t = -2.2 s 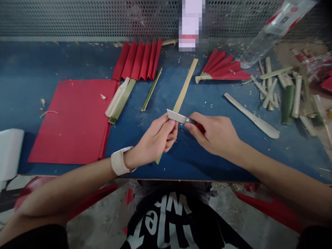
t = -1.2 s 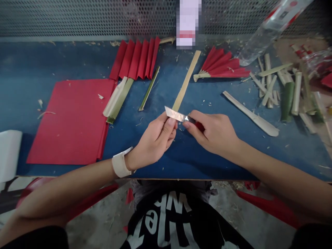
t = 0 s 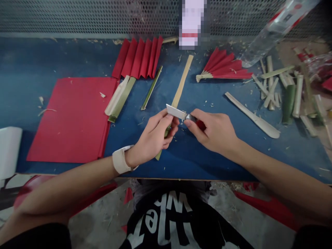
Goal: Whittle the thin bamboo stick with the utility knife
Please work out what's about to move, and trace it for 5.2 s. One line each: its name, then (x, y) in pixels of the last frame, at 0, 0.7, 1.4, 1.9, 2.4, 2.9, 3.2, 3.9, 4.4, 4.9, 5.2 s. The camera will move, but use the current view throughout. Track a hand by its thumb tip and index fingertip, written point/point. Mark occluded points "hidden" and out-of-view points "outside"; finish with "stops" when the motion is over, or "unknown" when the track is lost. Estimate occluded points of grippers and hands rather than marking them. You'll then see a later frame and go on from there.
thin flat bamboo stick: (176, 100) (181, 100) (181, 98) (180, 96) (179, 99) (182, 99) (182, 99) (182, 97) (187, 95) (187, 97) (191, 94)
red-handled utility knife: (188, 117) (190, 119) (189, 116) (192, 111) (189, 118) (190, 117) (191, 116) (188, 120) stops
left hand: (174, 113)/(177, 124) (180, 113)/(177, 129) (179, 111)/(172, 131) (179, 109)/(172, 131) (178, 113)/(178, 125) (177, 113)/(176, 129) (178, 111)/(172, 129) (173, 118)/(177, 128) (179, 118)/(182, 120) (174, 120)/(176, 128) (180, 119)/(183, 124)
right hand: (184, 121)/(191, 124) (185, 122)/(192, 128) (185, 118)/(192, 123) (188, 114)/(196, 119) (186, 122)/(193, 126) (187, 121)/(194, 126) (187, 119)/(193, 122) (184, 124)/(191, 128) stops

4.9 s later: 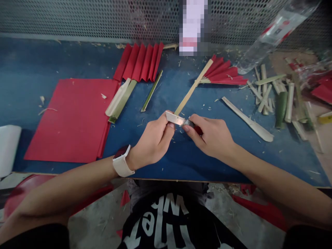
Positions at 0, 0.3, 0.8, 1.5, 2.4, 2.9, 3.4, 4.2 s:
thin flat bamboo stick: (185, 100) (189, 98) (189, 100) stops
left hand: (173, 122)/(174, 130) (178, 121)/(182, 126) (178, 121)/(178, 128) (178, 123)/(179, 130) (180, 120)/(176, 128) (178, 123)/(180, 127) (178, 120)/(177, 126) (180, 119)/(180, 125)
right hand: (183, 127)/(190, 131) (184, 126)/(190, 131) (184, 126)/(193, 133) (183, 126)/(195, 134) (185, 124)/(198, 132) (184, 125)/(196, 132) stops

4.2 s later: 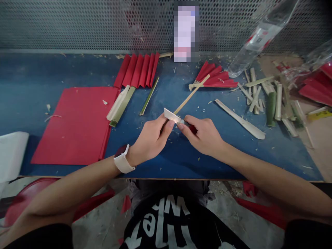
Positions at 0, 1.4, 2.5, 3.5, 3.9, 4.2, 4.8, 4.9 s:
left hand: (174, 121)/(175, 126) (173, 123)/(180, 121) (175, 121)/(177, 125) (172, 120)/(171, 129) (174, 118)/(170, 131) (173, 121)/(174, 126) stops

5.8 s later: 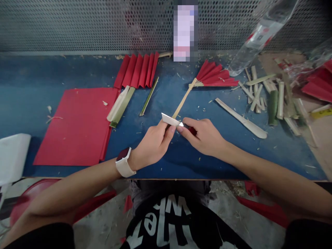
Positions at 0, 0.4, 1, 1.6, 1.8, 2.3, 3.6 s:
thin flat bamboo stick: (177, 111) (176, 112) (179, 112) (178, 109) (181, 104) (176, 110) (177, 107)
red-handled utility knife: (182, 124) (181, 124) (182, 124) (181, 120) (184, 116) (181, 121) (178, 118)
left hand: (174, 126)/(172, 133) (175, 124)/(174, 132) (176, 125)/(175, 131) (175, 121)/(170, 132) (176, 118)/(168, 132) (175, 121)/(173, 130) (174, 118)/(170, 128)
right hand: (176, 128)/(190, 134) (176, 127)/(189, 134) (176, 127)/(190, 134) (176, 123)/(184, 129) (178, 119)/(186, 126) (176, 125)/(186, 131) (175, 121)/(181, 126)

